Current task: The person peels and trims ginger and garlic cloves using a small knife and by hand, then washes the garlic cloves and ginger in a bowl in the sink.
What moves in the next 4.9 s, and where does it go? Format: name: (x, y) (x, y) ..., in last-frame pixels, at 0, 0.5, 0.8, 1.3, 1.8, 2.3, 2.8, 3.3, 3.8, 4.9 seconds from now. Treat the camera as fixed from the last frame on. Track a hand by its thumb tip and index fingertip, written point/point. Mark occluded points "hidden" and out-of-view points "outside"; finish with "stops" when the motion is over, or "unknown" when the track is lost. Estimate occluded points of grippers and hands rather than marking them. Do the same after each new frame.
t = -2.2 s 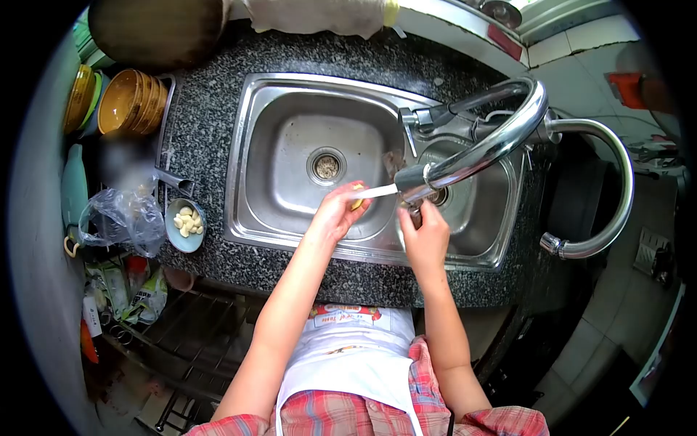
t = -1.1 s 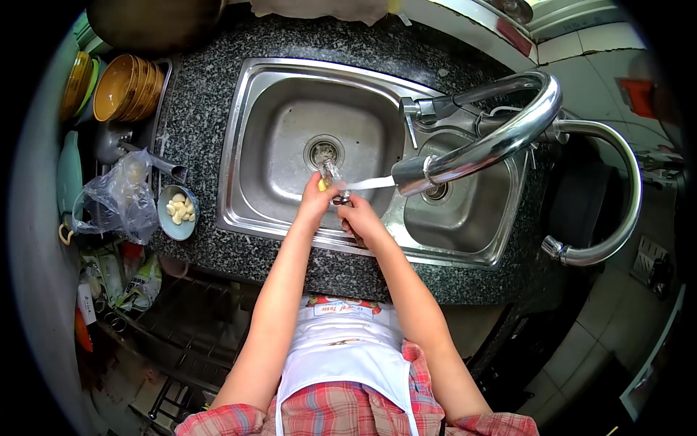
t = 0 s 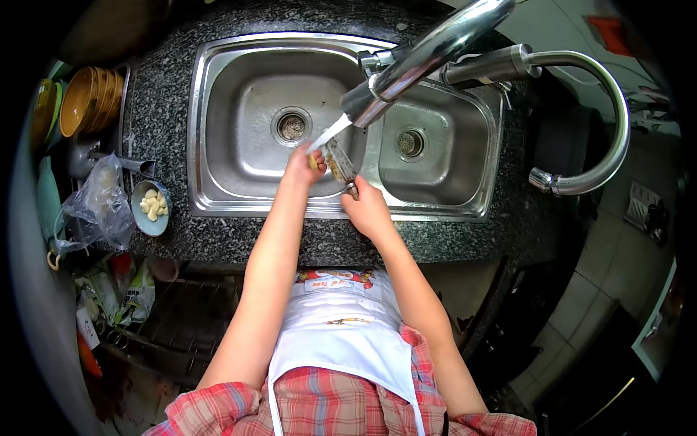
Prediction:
metal peeler knife with dark handle: (343, 172) (306, 155) (341, 157) (304, 148) (304, 149) (343, 76) (362, 81) (479, 35) outside outside
peeled yellow ginger piece: (314, 161) (297, 162) (318, 150) (317, 148) (315, 146) (314, 144) (304, 137) (311, 137) (240, 139) (288, 152)
small blue-green bowl of garlic: (151, 207) (151, 207) (151, 207) (151, 207) (151, 207) (151, 207) (151, 207) (151, 207) (151, 207) (294, 134)
left hand: (310, 141)/(318, 144) (297, 151)/(299, 147) (311, 130)/(316, 130) (298, 135)/(305, 150) (315, 138)/(320, 138) (304, 131)/(316, 127) (296, 123)/(313, 129) (322, 143)/(309, 140) (234, 142)/(233, 128) (270, 150)/(272, 144)
right hand: (346, 195)/(354, 189) (312, 173)/(317, 179) (340, 174)/(348, 175) (307, 165)/(309, 168) (330, 184)/(321, 156) (354, 102)/(367, 76) (383, 120)/(377, 94) (481, 75)/(493, 48) outside (369, 94)/(378, 98)

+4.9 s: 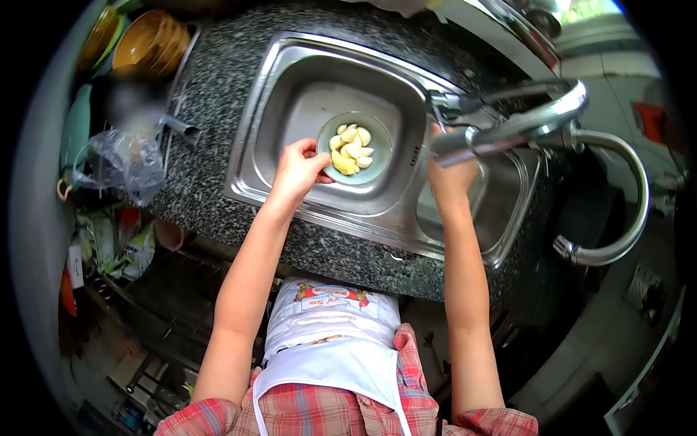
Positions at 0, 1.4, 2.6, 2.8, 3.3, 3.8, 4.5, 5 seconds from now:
peeled yellow ginger piece: (344, 163) hidden (354, 182) (359, 177) (359, 175) (369, 160) hidden hidden
small blue-green bowl of garlic: (354, 148) (348, 150) (357, 172) (359, 171) (358, 173) (366, 169) (364, 163) (357, 169)
left hand: (328, 156)/(331, 151) (362, 159)/(362, 143) (361, 150)/(359, 156) (365, 157)/(360, 156) (363, 141)/(363, 156) (362, 166)/(366, 154) (376, 137)/(367, 141) (454, 142)/(440, 142)
right hand: (434, 133)/(439, 138) (373, 159)/(373, 150) (381, 165)/(376, 158) (381, 164)/(378, 158) (379, 164)/(379, 157) (384, 161)/(382, 154) stops

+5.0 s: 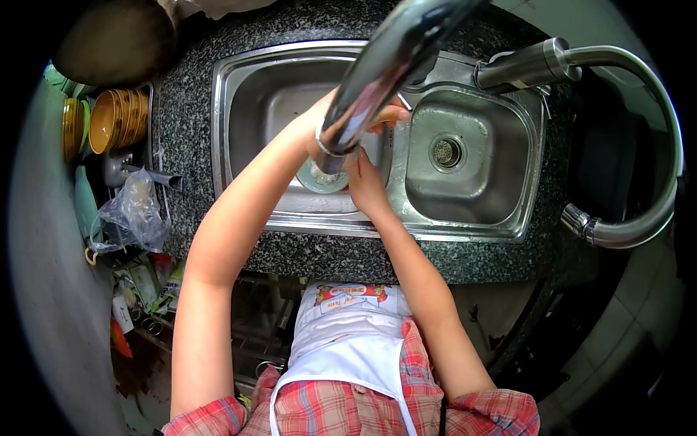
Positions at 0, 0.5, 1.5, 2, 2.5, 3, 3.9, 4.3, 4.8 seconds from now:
metal peeler knife with dark handle: hidden hidden outside outside (487, 254) hidden hidden hidden hidden
pale garlic clove: hidden hidden (270, 104) (282, 95) (349, 180) hidden hidden hidden hidden
left hand: (407, 113)/(395, 117) (329, 169)/(322, 159) (265, 110)/(269, 93) (272, 96)/(289, 81) (338, 172)/(355, 176) unknown
right hand: (350, 154)/(352, 142) (337, 152)/(333, 148) outside outside (464, 270)/(477, 255) unknown

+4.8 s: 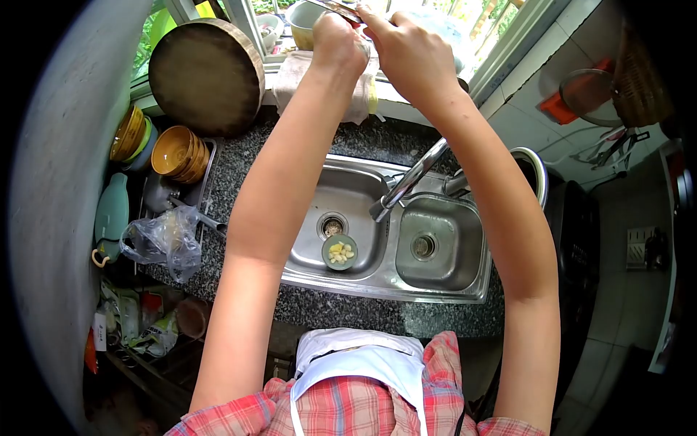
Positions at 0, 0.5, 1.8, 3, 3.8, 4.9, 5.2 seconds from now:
metal peeler knife with dark handle: (346, 13) (346, 15) (405, 85) hidden hidden hidden hidden
pale garlic clove: hidden hidden (340, 118) (181, 359) (192, 335) (334, 245) hidden
left hand: (347, 2)/outside (324, 1)/outside (333, 112)/(347, 119) (178, 364)/(175, 351) (190, 335)/(193, 330) (329, 254)/(331, 248) (330, 261)/(332, 258)
right hand: (387, 42)/(369, 9) (375, 38)/(362, 16) (421, 83)/(415, 73) (217, 327)/(217, 333) (244, 246)/(247, 237) (348, 250)/(350, 247) (338, 257)/(343, 257)

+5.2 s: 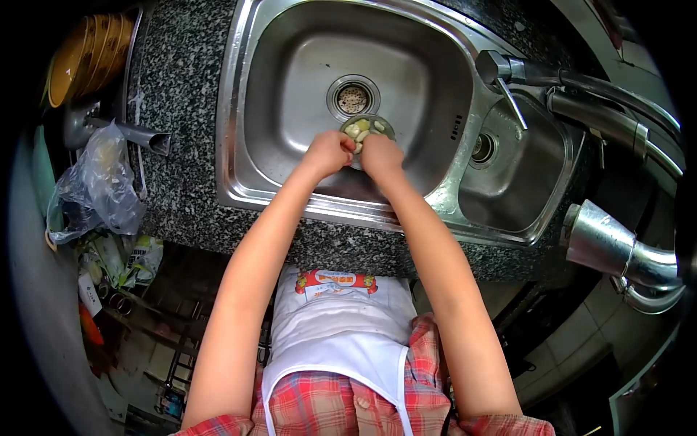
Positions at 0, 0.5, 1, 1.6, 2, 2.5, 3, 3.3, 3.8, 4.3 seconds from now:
pale garlic clove: hidden (369, 141) (371, 129) (374, 134) (359, 124) (317, 103) (320, 105) (344, 117) hidden hidden
left hand: (349, 159)/(352, 151) (368, 136)/(370, 136) (365, 126)/(370, 121) (364, 129)/(374, 138) (348, 117)/(367, 134) (311, 102)/(329, 110) (312, 104)/(331, 114) (346, 119)/(341, 128) (338, 145)/(338, 141) (353, 155)/(353, 148)
right hand: (361, 150)/(369, 149) (372, 142)/(373, 139) (383, 131)/(377, 130) (384, 138)/(385, 138) (386, 138)/(384, 142) (374, 97)/(368, 95) (348, 105)/(350, 96) (349, 102)/(345, 90) (372, 147)/(372, 126) (377, 152)/(381, 136)

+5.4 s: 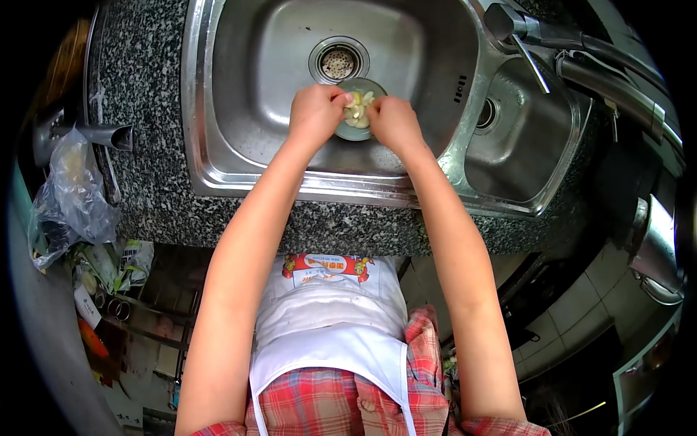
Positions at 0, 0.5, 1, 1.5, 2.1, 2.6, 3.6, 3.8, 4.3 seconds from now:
pale garlic clove: hidden hidden hidden hidden (361, 104) (362, 100) (369, 90) stops
left hand: (349, 98)/(345, 100) (341, 102)/(325, 107) (350, 112)/(351, 105) (340, 109)/(340, 107) (361, 108)/(363, 99) (359, 95)/(363, 93) (360, 95)/(371, 77) (361, 99)/(373, 76) (361, 99)/(375, 82)
right hand: (367, 107)/(369, 110) (360, 119)/(366, 106) (358, 107)/(354, 111) (364, 116)/(364, 106) (358, 117)/(360, 109) (359, 111)/(361, 103) stops

